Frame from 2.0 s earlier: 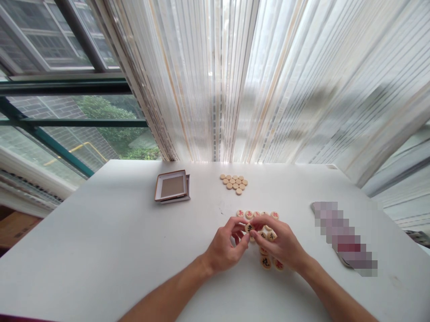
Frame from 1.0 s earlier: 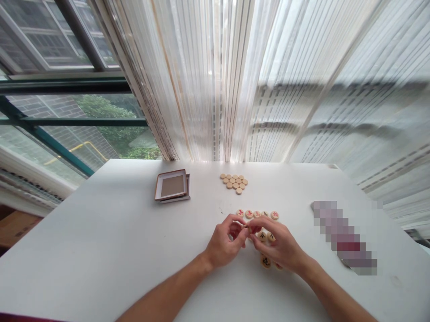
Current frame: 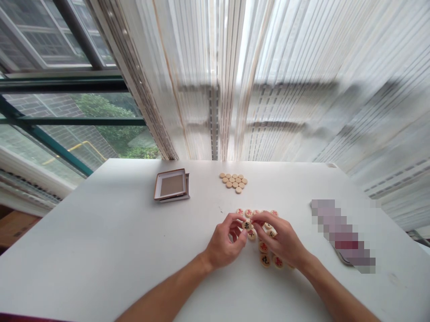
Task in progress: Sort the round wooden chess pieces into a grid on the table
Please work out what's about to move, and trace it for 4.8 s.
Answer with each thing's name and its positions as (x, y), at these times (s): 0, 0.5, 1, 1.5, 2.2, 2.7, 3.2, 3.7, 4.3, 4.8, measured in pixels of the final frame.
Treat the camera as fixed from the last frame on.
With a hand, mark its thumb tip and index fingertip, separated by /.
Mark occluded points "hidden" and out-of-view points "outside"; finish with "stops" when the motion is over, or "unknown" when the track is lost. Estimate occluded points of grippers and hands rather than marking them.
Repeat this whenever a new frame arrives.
wooden chess piece with black character: (247, 225) (250, 231) hidden hidden (255, 247) stops
left hand: (248, 232)/(247, 221) (252, 235)/(248, 231) (259, 260)/(258, 257) (255, 253)/(254, 250) (252, 251)/(254, 251) (252, 251)/(257, 250) stops
right hand: (256, 225)/(251, 222) (263, 218)/(258, 216) (278, 200)/(275, 197) (279, 199)/(276, 196) stops

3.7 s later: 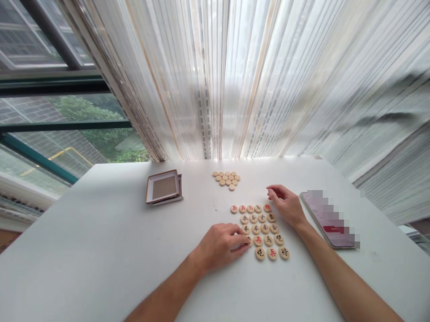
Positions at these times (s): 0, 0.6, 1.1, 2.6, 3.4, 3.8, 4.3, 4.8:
wooden chess piece with black character: (215, 174) (215, 174) (215, 174) hidden (239, 217) (239, 218) (243, 215) (242, 219)
left hand: (247, 246)/(250, 245) (246, 246)/(250, 244) (246, 248)/(249, 242) (208, 186)/(209, 186) (242, 220)/(238, 220) (241, 221)/(241, 218) (238, 226)/(246, 217) (239, 225)/(246, 216)
right hand: (270, 190)/(267, 189) (269, 190)/(267, 189) (269, 190)/(267, 189) (267, 192)/(264, 191) (248, 227)/(240, 221) (246, 225)/(241, 216) (249, 221)/(244, 211) (247, 223)/(242, 216)

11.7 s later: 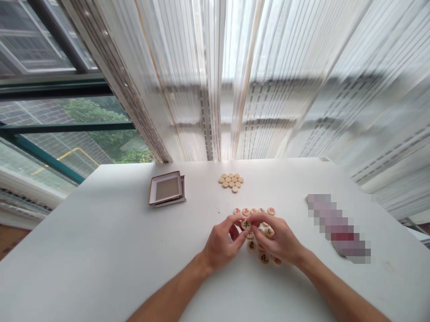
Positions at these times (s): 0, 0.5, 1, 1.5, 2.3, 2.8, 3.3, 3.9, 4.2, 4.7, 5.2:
wooden chess piece with black character: (246, 224) (246, 221) (243, 224) (245, 222) (243, 221) (248, 232) hidden hidden hidden (254, 261) (253, 260)
left hand: (247, 233)/(246, 219) (246, 231)/(248, 216) (244, 226)/(244, 224) (246, 232)/(247, 218) (244, 228)/(244, 218) (249, 239)/(249, 236) (246, 266)/(253, 265) (258, 270)/(258, 265) (256, 268)/(256, 263) stops
right hand: (254, 227)/(248, 222) (252, 227)/(247, 221) (249, 232)/(244, 227) (251, 228)/(246, 223) (261, 214)/(258, 210) (277, 195)/(275, 192) (276, 194)/(274, 192) (275, 194)/(273, 193) (275, 195)/(273, 193) (275, 194)/(273, 193) (278, 191)/(275, 190)

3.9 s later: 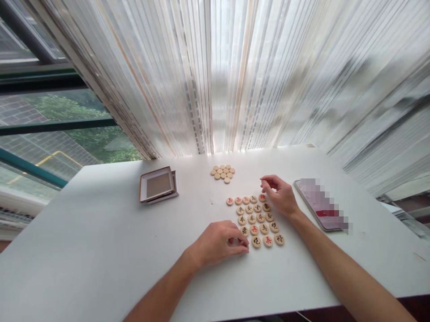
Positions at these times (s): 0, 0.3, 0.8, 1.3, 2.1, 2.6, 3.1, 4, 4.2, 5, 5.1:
wooden chess piece with red character: (227, 181) (227, 181) (227, 181) (227, 181) (227, 181) (227, 181) (228, 188) (230, 205) (223, 204) (231, 204) (230, 204)
left hand: (249, 253)/(249, 248) (247, 252)/(247, 247) (246, 253)/(249, 248) (247, 251)/(249, 245) (233, 225)/(236, 223) (222, 192)/(224, 187) (228, 184)/(230, 182) (228, 211)/(227, 206) (221, 205)/(221, 206) (227, 209)/(228, 204) (227, 209)/(228, 203)
right hand: (263, 182)/(261, 181) (263, 182)/(261, 181) (263, 181)/(262, 180) (266, 178)/(264, 178) (265, 178)/(263, 177) (258, 187)/(252, 180) (257, 188)/(251, 180) (233, 213)/(225, 206) (226, 211)/(221, 207) (236, 207)/(232, 197) (236, 208)/(231, 199)

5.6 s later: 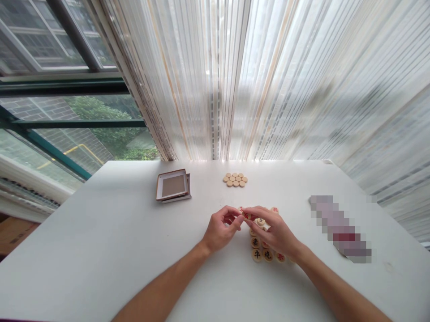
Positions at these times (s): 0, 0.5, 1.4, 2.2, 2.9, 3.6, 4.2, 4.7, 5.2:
left hand: (244, 219)/(242, 217) (247, 222)/(243, 217) (247, 222)/(248, 208) (245, 218)/(245, 211) stops

